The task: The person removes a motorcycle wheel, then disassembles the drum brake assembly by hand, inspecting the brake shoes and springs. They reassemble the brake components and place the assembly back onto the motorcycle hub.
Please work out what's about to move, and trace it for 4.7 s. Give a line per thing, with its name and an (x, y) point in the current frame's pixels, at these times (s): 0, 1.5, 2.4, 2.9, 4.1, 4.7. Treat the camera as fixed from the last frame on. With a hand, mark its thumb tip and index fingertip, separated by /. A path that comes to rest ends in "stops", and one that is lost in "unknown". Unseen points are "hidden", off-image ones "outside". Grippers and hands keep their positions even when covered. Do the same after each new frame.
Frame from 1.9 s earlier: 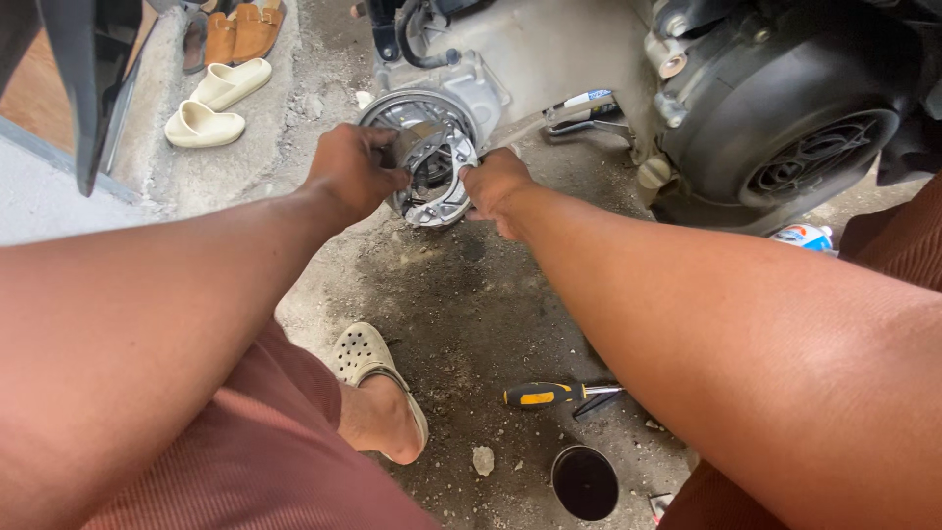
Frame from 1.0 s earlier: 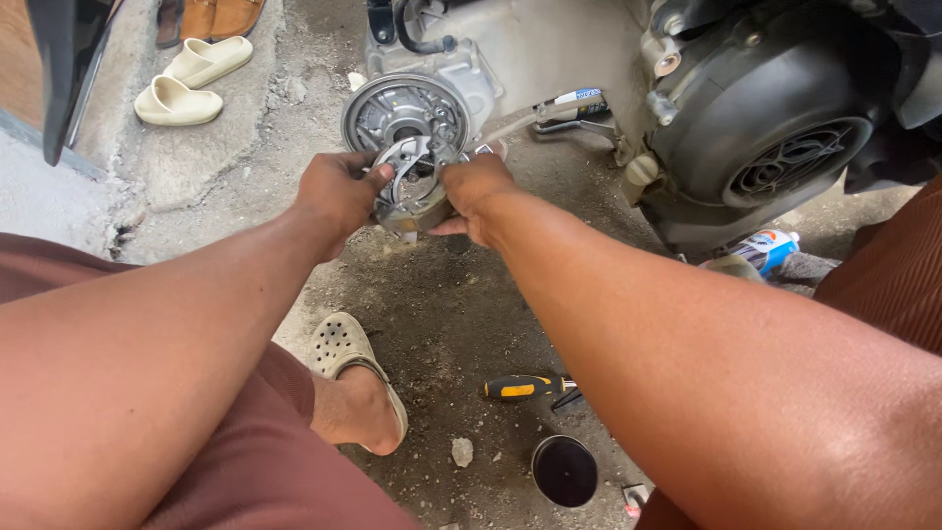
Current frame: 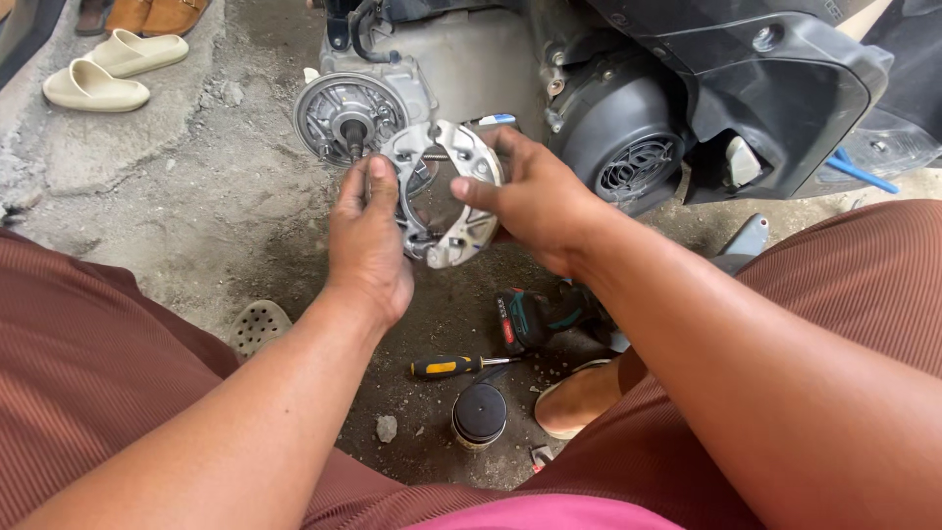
silver brake shoe pair with springs: (439, 191) (422, 174) (498, 218) (485, 200) (496, 222) (494, 216)
left hand: (378, 160)/(394, 151) (372, 138)/(406, 126) (477, 148)/(497, 160) (454, 141)/(475, 159) (465, 180)/(471, 156) (460, 163)/(471, 149)
right hand: (452, 181)/(454, 152) (474, 128)/(471, 112) (488, 147)/(491, 151) (496, 162)/(472, 147) (494, 181)/(470, 158) (495, 165)/(474, 161)

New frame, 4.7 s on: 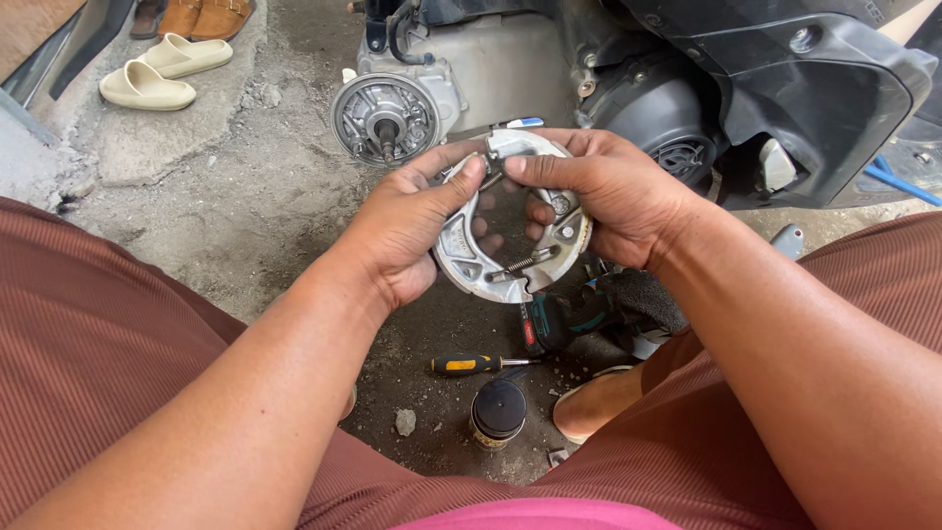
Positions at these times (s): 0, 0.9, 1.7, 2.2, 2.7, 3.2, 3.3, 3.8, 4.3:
silver brake shoe pair with springs: (511, 215) (496, 200) (519, 198) (502, 193) (518, 161) (511, 156) (512, 154) (513, 166) (515, 172)
left hand: (479, 161)/(491, 146) (459, 148)/(466, 159) (468, 154)/(484, 150) (434, 145)/(460, 163) (484, 136)/(488, 127) (469, 141)/(476, 124) (471, 143)/(466, 123) (474, 151)/(464, 137) (479, 157)/(461, 149)
right hand: (515, 164)/(494, 159) (517, 146)/(499, 164) (525, 141)/(517, 159) (523, 114)/(560, 84) (577, 96)/(525, 126) (557, 116)/(535, 113) (559, 113)/(530, 114) (554, 130)/(531, 133) (564, 114)/(527, 133)

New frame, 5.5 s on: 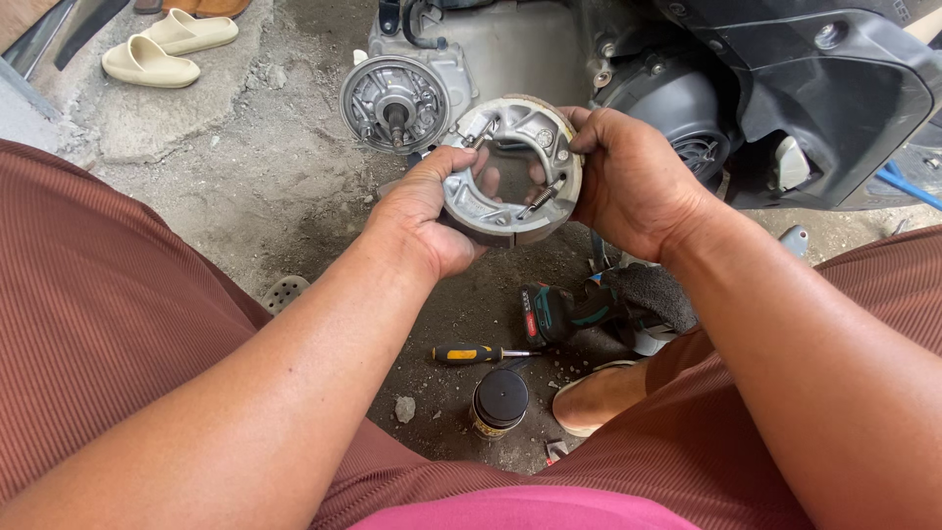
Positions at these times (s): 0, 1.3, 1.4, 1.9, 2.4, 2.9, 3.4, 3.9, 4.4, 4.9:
silver brake shoe pair with springs: (512, 171) (499, 162) (501, 160) (499, 151) (506, 140) (501, 148) (515, 172) (520, 174) (533, 165) (528, 179)
left hand: (471, 153)/(475, 150) (434, 114)/(431, 121) (436, 114)/(429, 122) (424, 120)/(436, 139) (466, 110)/(439, 99) (468, 117)/(450, 94) (483, 144)/(471, 103) (485, 144)/(476, 106) (476, 106)/(513, 118) (492, 133)/(506, 115)
right hand: (574, 134)/(527, 118) (538, 112)/(510, 118) (541, 113)/(513, 119) (549, 105)/(521, 103) (569, 91)/(534, 95) (558, 90)/(519, 83) (547, 122)/(520, 106) (530, 110)/(510, 110) (555, 80)/(515, 92) (510, 137)/(509, 120)

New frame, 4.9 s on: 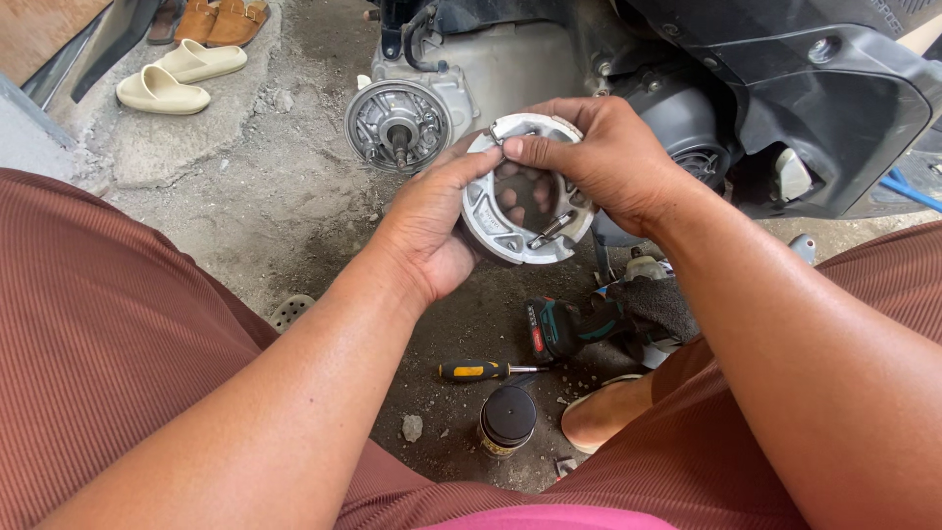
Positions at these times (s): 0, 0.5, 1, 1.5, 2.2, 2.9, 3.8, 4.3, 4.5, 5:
silver brake shoe pair with springs: (528, 190) (534, 224) (511, 188) (512, 176) (516, 179) (503, 169) (490, 162) (503, 158) (516, 160) (511, 133)
left hand: (492, 146)/(506, 128) (487, 147)/(508, 172) (475, 146)/(478, 149) (495, 201)/(436, 114) (479, 165)/(452, 138) (445, 142)/(473, 146) (445, 148)/(491, 141) (441, 131)/(478, 126) (458, 139)/(489, 138) (442, 140)/(478, 120)
right hand: (509, 150)/(509, 132) (508, 172)/(517, 143) (546, 164)/(522, 139) (566, 149)/(535, 144) (562, 147)/(532, 146) (492, 165)/(500, 150) (487, 168)/(491, 165) (537, 214)/(504, 153) (548, 189)/(520, 148) (556, 176)/(523, 130)

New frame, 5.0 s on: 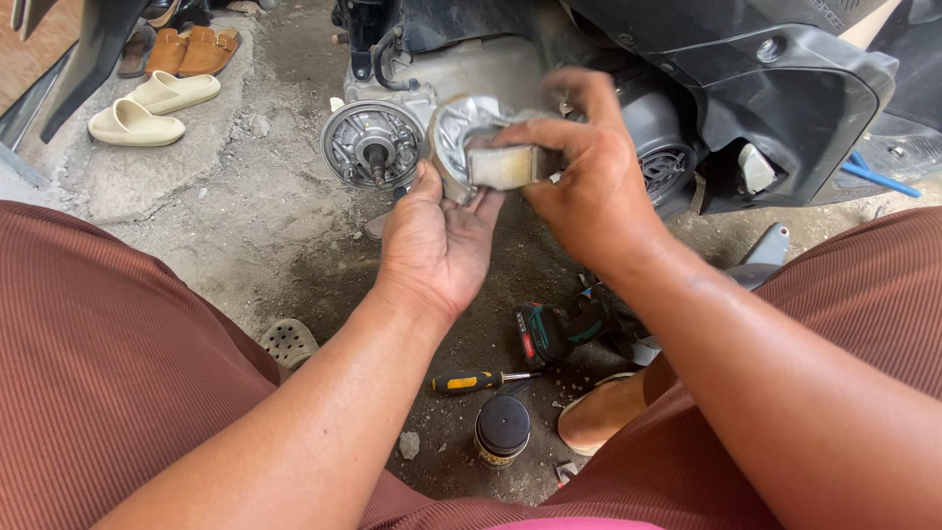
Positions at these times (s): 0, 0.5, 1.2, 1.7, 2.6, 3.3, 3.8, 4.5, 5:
silver brake shoe pair with springs: (486, 147) (474, 132) (514, 140) (510, 146) (524, 132) (528, 125) (523, 145) (508, 161) (511, 164)
left hand: (419, 158)/(454, 136) (406, 148)/(446, 121) (446, 152)/(480, 128) (480, 143)/(469, 136) (454, 129)/(504, 108) (468, 128)/(490, 118) (471, 130)/(497, 145) (470, 141)/(480, 156) (486, 159)/(482, 167)
right hand: (533, 187)/(496, 145) (513, 140)/(504, 102) (561, 128)/(544, 117) (553, 130)/(532, 124) (524, 159)/(534, 125) (538, 150)/(526, 133) (530, 167)/(522, 153) (524, 175)/(531, 143) (523, 177)/(521, 169)

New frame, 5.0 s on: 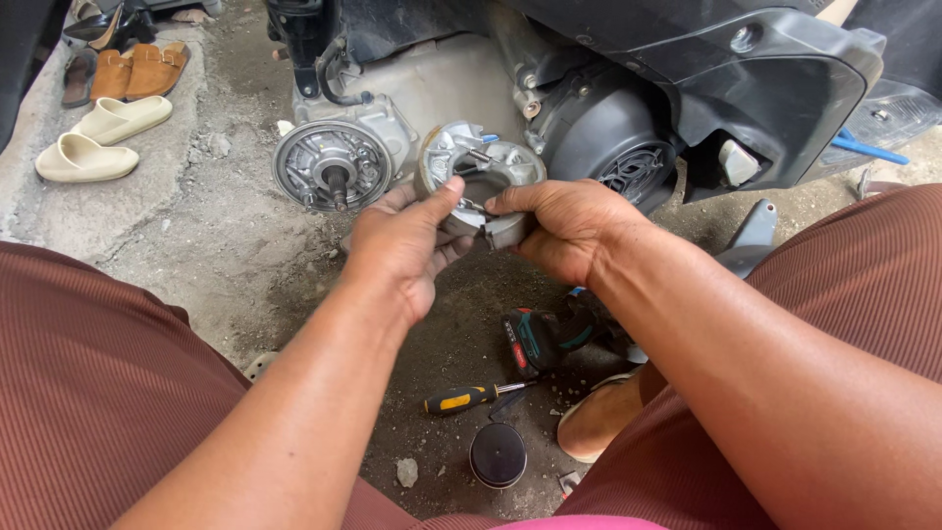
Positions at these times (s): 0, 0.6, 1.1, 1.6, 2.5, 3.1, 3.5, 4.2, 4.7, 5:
silver brake shoe pair with springs: (480, 183) (470, 195) (471, 172) (478, 158) (478, 161) (478, 166) (469, 183) (498, 165) (468, 201) (461, 215)
left hand: (453, 181)/(452, 188) (429, 166)/(430, 182) (443, 163)/(435, 174) (407, 143)/(455, 162) (429, 157)/(433, 155) (449, 149)/(444, 139) (437, 153)/(438, 147) (444, 170)/(458, 178) (427, 173)/(438, 170) (441, 188)/(443, 181)
right hand: (492, 196)/(490, 186) (476, 212)/(485, 169) (478, 203)/(513, 131) (489, 179)/(488, 104) (493, 201)/(494, 128) (499, 149)/(487, 142) (487, 162)/(465, 170) (507, 205)/(494, 139) (476, 253)/(470, 169) (466, 261)/(472, 192)

